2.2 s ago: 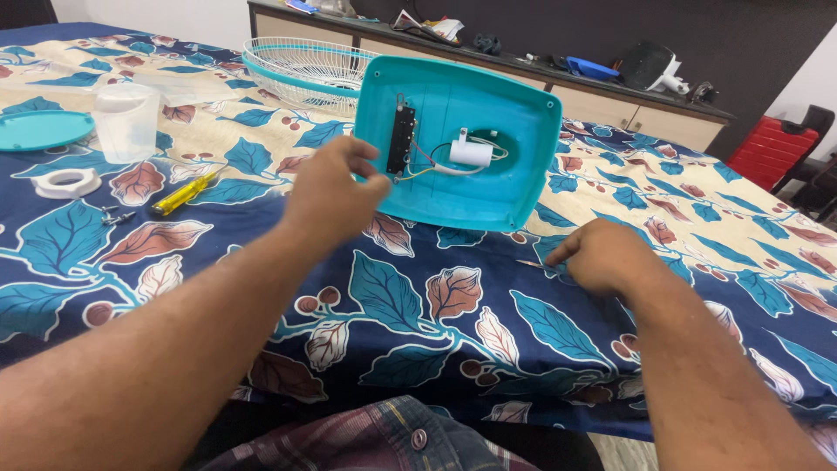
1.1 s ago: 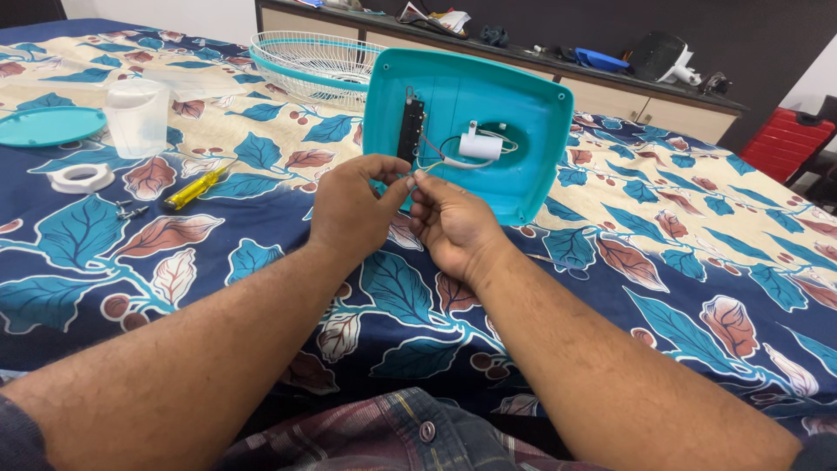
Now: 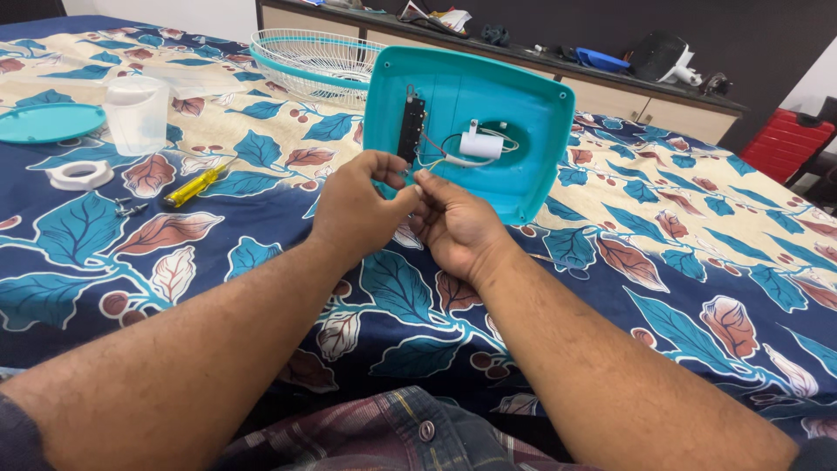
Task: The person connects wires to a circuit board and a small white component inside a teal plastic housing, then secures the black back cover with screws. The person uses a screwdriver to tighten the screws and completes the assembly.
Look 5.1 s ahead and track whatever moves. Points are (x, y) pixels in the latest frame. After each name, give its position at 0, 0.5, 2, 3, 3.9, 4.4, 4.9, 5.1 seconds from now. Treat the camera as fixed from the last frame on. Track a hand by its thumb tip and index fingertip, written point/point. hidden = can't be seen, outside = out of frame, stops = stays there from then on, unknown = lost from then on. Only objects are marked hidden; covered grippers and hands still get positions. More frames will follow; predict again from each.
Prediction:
thin electrical wire: (426, 167) (426, 168) (426, 133) (426, 129) hidden hidden (427, 127) (427, 126)
left hand: (415, 189)/(399, 169) (408, 175)/(400, 179) (403, 181)/(365, 140) stops
right hand: (428, 172)/(419, 181) (426, 174)/(424, 185) (428, 126)/(428, 133) (430, 121)/(430, 126) (421, 122)/(424, 101) (431, 125)/(431, 120) stops

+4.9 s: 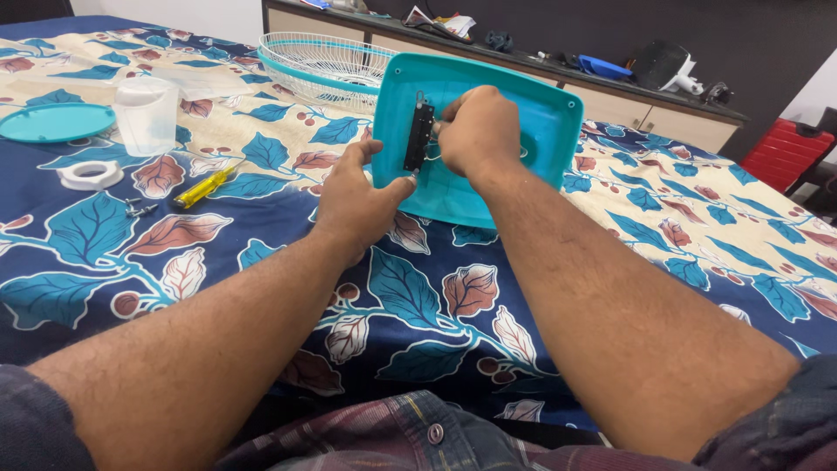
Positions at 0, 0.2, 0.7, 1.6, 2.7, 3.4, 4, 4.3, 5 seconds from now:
thin metal blade tool: hidden hidden hidden hidden (555, 268) (566, 287) hidden hidden (103, 190)
left hand: (409, 185)/(374, 146) (409, 184)/(376, 146) (408, 184)/(375, 146) (406, 186)/(374, 146) (445, 260)/(437, 249) (443, 258)/(433, 250) (308, 197)/(307, 192) (84, 154)/(79, 153) outside
right hand: (438, 129)/(444, 120) (440, 124)/(441, 124) (433, 132)/(453, 120) (478, 131)/(488, 112) (584, 291)/(579, 273) (582, 299)/(593, 299) (354, 200)/(384, 150) (263, 225)/(275, 195) (243, 225)/(258, 214)

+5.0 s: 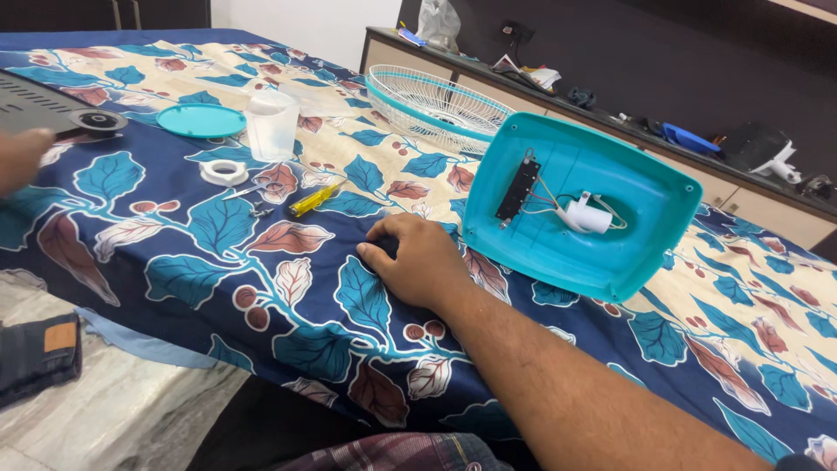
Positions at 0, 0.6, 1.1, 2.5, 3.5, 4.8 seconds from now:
black vented back cover: (33, 107) (23, 122) (20, 88) (636, 218) (605, 223) (598, 228)
left hand: (103, 151)/(79, 155) (57, 161)/(30, 157) (63, 162)/(28, 151) (507, 230)/(488, 224) (489, 218)/(474, 198) (507, 197)/(485, 200)
right hand: (361, 251)/(373, 241) (363, 253)/(374, 243) (365, 254)/(376, 244) (666, 257)/(688, 253) (636, 273)/(706, 245) (640, 279)/(705, 244)

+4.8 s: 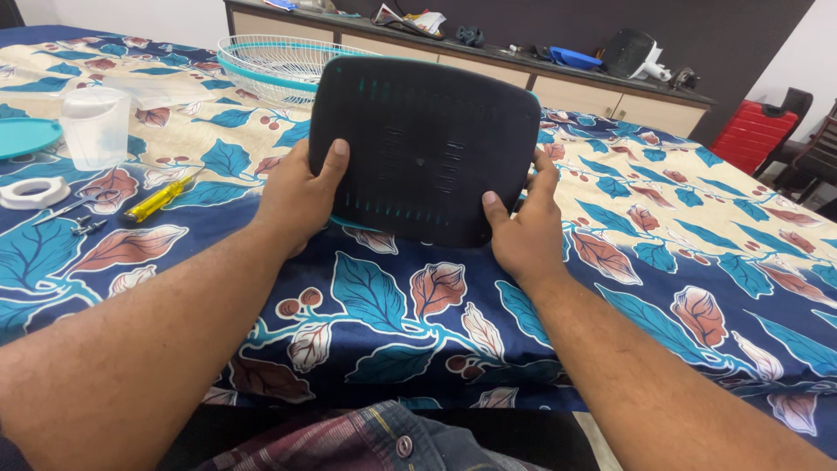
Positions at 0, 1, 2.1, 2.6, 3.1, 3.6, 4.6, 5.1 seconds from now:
black vented back cover: (422, 153) (422, 152) (421, 143) (399, 133) (419, 123) (406, 151) (415, 158) (420, 156)
left hand: (344, 143)/(334, 152) (337, 141)/(313, 121) (330, 123)/(282, 81) (312, 134)/(323, 101) (285, 120)/(325, 118) (315, 172)/(329, 154) (341, 181)/(296, 166) (343, 174)/(323, 163)
right hand: (492, 196)/(538, 150) (464, 200)/(549, 132) (463, 196)/(530, 141) (485, 187)/(484, 170) (460, 207)/(465, 170) (474, 218)/(482, 188) (489, 203)/(524, 190) (503, 190)/(490, 178)

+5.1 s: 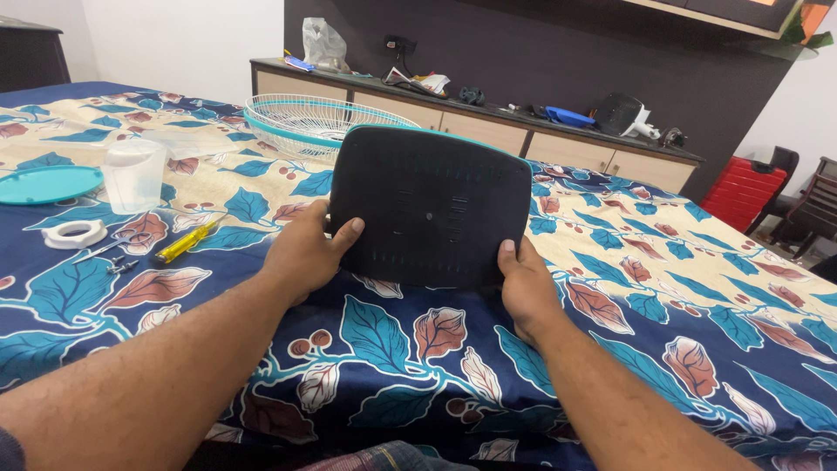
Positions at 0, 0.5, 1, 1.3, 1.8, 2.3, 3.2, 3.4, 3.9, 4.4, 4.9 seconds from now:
left hand: (359, 223)/(340, 213) (363, 219)/(342, 214) (364, 190)/(371, 200) (373, 157)/(387, 172) (377, 139)/(381, 169) (375, 235)/(372, 215) (367, 256)/(358, 213) (370, 256)/(365, 217) (243, 202)/(236, 195) (75, 249)/(78, 230) (92, 266)/(88, 257)
right hand: (506, 240)/(493, 228) (505, 239)/(491, 236) (511, 233)/(495, 227) (517, 191)/(509, 187) (503, 168)/(503, 191) (481, 218)/(483, 216) (457, 265)/(473, 224) (457, 256)/(474, 220) (472, 201)/(507, 178) (195, 269)/(200, 252) (128, 268)/(119, 250)

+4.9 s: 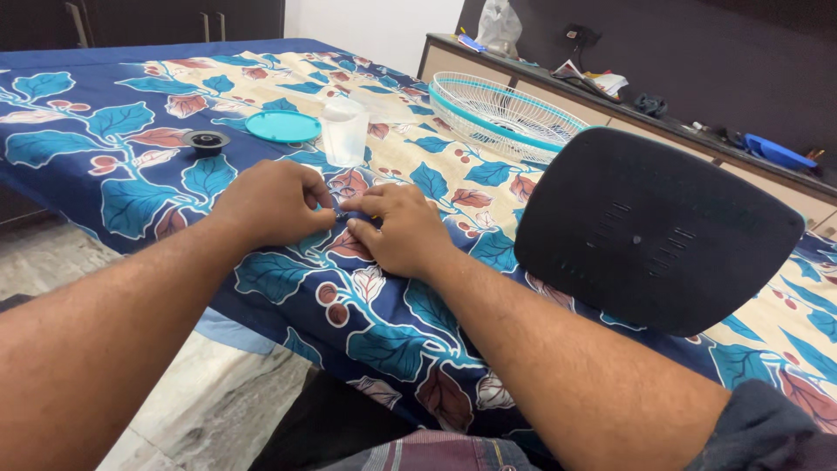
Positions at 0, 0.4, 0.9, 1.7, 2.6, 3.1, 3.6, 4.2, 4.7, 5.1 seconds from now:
small metal screw: hidden (338, 215) (351, 224) (384, 216) (749, 259) (784, 313) (771, 318) (773, 317) (735, 346) (739, 347)
left hand: (328, 217)/(324, 208) (327, 205)/(320, 201) (346, 228)/(346, 220) (346, 219)/(344, 213) (330, 166)/(333, 158) (534, 227)/(532, 223) (530, 272)/(527, 263) (537, 268)/(512, 231) (534, 263)/(522, 255) (541, 274)/(528, 253)
right hand: (352, 227)/(347, 208) (362, 228)/(367, 211) (354, 232)/(360, 222) (391, 206)/(403, 208) (763, 262)/(773, 265) (787, 310)/(790, 320) (769, 318)/(777, 324) (772, 315)/(782, 322) (763, 318)/(757, 319) (761, 325)/(756, 327)

